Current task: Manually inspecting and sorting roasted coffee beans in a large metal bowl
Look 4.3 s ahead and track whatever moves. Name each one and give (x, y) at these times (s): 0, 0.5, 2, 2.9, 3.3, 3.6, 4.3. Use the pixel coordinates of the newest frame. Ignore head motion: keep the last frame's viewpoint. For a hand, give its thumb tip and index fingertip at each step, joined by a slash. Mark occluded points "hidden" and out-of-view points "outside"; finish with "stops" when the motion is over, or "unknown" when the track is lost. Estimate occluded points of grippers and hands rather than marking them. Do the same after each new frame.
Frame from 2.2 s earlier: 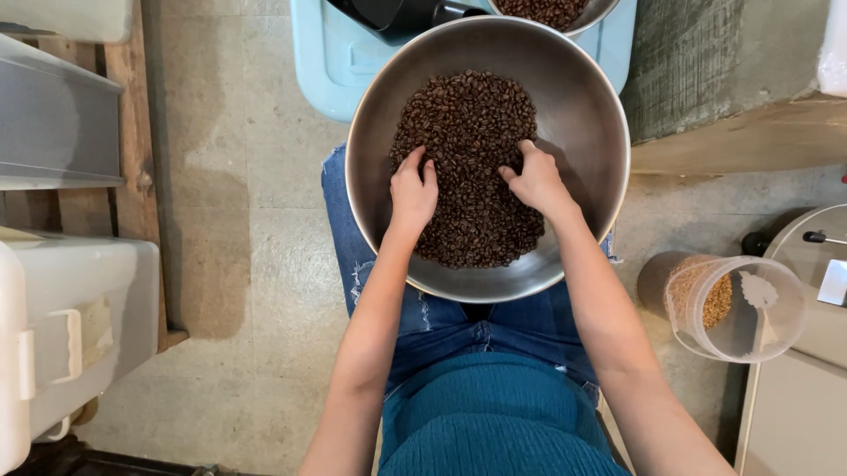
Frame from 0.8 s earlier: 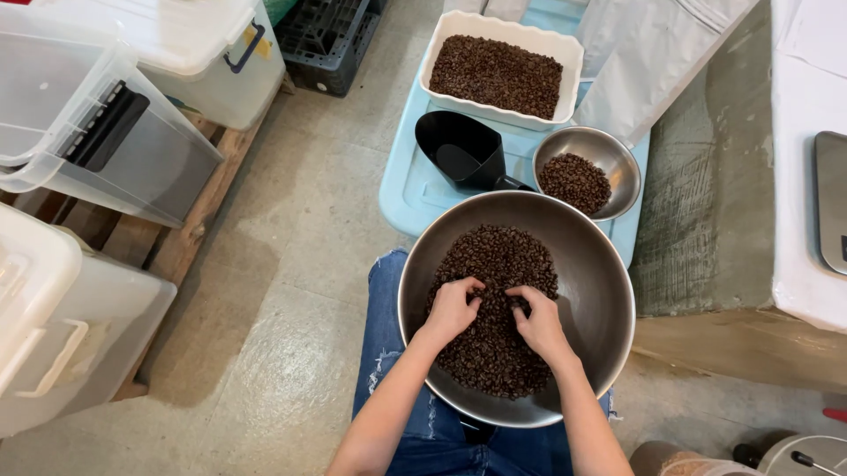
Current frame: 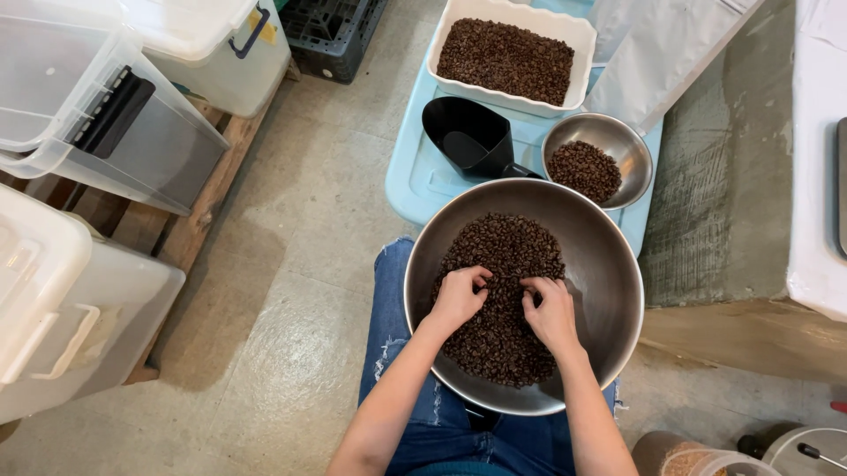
left hand: (483, 293)/(489, 277) (484, 292)/(488, 279) (484, 269)/(486, 273) (491, 273)/(484, 261) (463, 248)/(489, 252) stops
right hand: (528, 295)/(521, 284) (526, 298)/(521, 293) (527, 291)/(527, 288) (550, 287)/(568, 279) (504, 300)/(499, 289) (500, 304)/(498, 298) (499, 305)/(500, 306)

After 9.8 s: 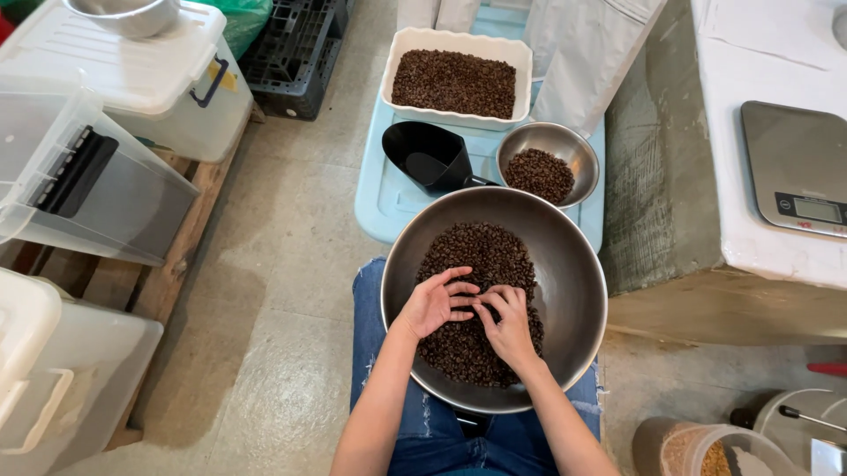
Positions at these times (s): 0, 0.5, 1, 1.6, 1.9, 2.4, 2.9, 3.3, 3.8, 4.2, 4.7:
pile of roasted coffee beans: (476, 301) (475, 301) (476, 303) (478, 302) (475, 303) (475, 311) (476, 283) stops
left hand: (448, 270)/(469, 269) (451, 269)/(472, 269) (451, 270)/(470, 269) (445, 263)/(460, 258) (457, 261)/(436, 227) (491, 258)/(476, 222) (458, 270)/(436, 274) (467, 253)/(447, 260) (450, 239)/(440, 251) (456, 228)/(443, 247) (447, 229)/(439, 248)
right hand: (478, 301)/(476, 301) (477, 300)/(476, 302) (477, 301)/(478, 299) (482, 303)/(478, 295) (486, 304)/(481, 295) (494, 303)/(496, 294) (521, 284)/(522, 294) (502, 259)/(501, 263) (513, 245)/(519, 260) (500, 248)/(501, 259) (498, 255)/(515, 264)

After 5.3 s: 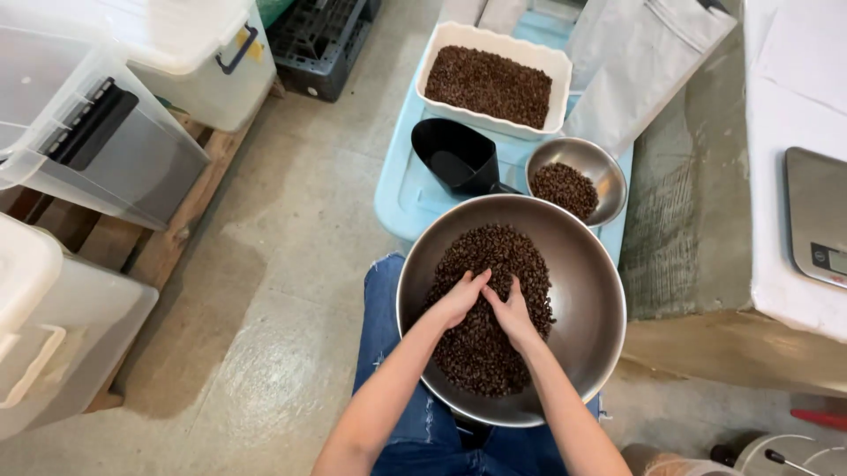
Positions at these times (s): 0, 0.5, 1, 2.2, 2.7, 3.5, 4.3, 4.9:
left hand: (495, 266)/(472, 271) (478, 263)/(463, 270) (458, 283)/(451, 271) (455, 304)/(443, 295) (455, 304)/(443, 296) (453, 308)/(441, 299) stops
right hand: (481, 282)/(514, 279) (489, 278)/(509, 270) (533, 304)/(546, 293) (511, 291)/(503, 283) (487, 292)/(485, 282) (496, 298)/(491, 292) (485, 307)/(477, 287) (467, 351)/(464, 330)

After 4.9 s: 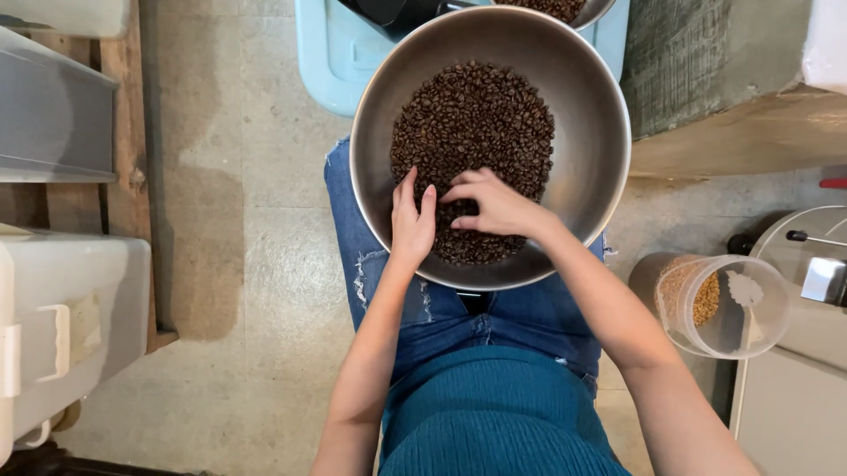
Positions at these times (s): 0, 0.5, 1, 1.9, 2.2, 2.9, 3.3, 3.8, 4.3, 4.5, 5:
left hand: (430, 187)/(415, 168) (445, 149)/(424, 157) (440, 151)/(424, 157) (445, 157)/(427, 156) (441, 164)/(426, 161) stops
right hand: (455, 227)/(448, 204) (480, 171)/(492, 153) (503, 123)/(504, 110) (525, 65)/(517, 59) outside (517, 39)/(553, 22) (527, 51)/(561, 7) (534, 61)/(571, 14) (544, 69)/(574, 20) (546, 71)/(575, 17) (549, 74)/(576, 17)

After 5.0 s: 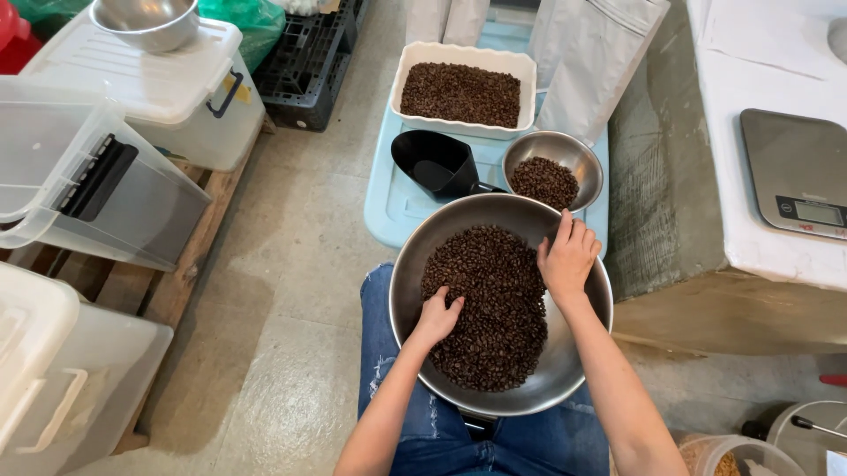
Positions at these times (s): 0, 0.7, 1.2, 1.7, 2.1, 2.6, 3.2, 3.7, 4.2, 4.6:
left hand: (461, 296)/(446, 289) (467, 300)/(448, 292) (493, 357)/(462, 302) (474, 286)/(468, 247) (461, 291)/(450, 261) (460, 292)/(448, 262) (461, 292)/(448, 267) (458, 294)/(449, 270) (453, 297)/(450, 273) (452, 299)/(449, 274)
right hand: (547, 242)/(565, 208) (546, 261)/(569, 229) (499, 300)/(521, 302) (505, 269)/(516, 248) (502, 296)/(516, 278) (503, 294)/(515, 276) (506, 304)/(512, 283) (507, 311)/(510, 292) stops

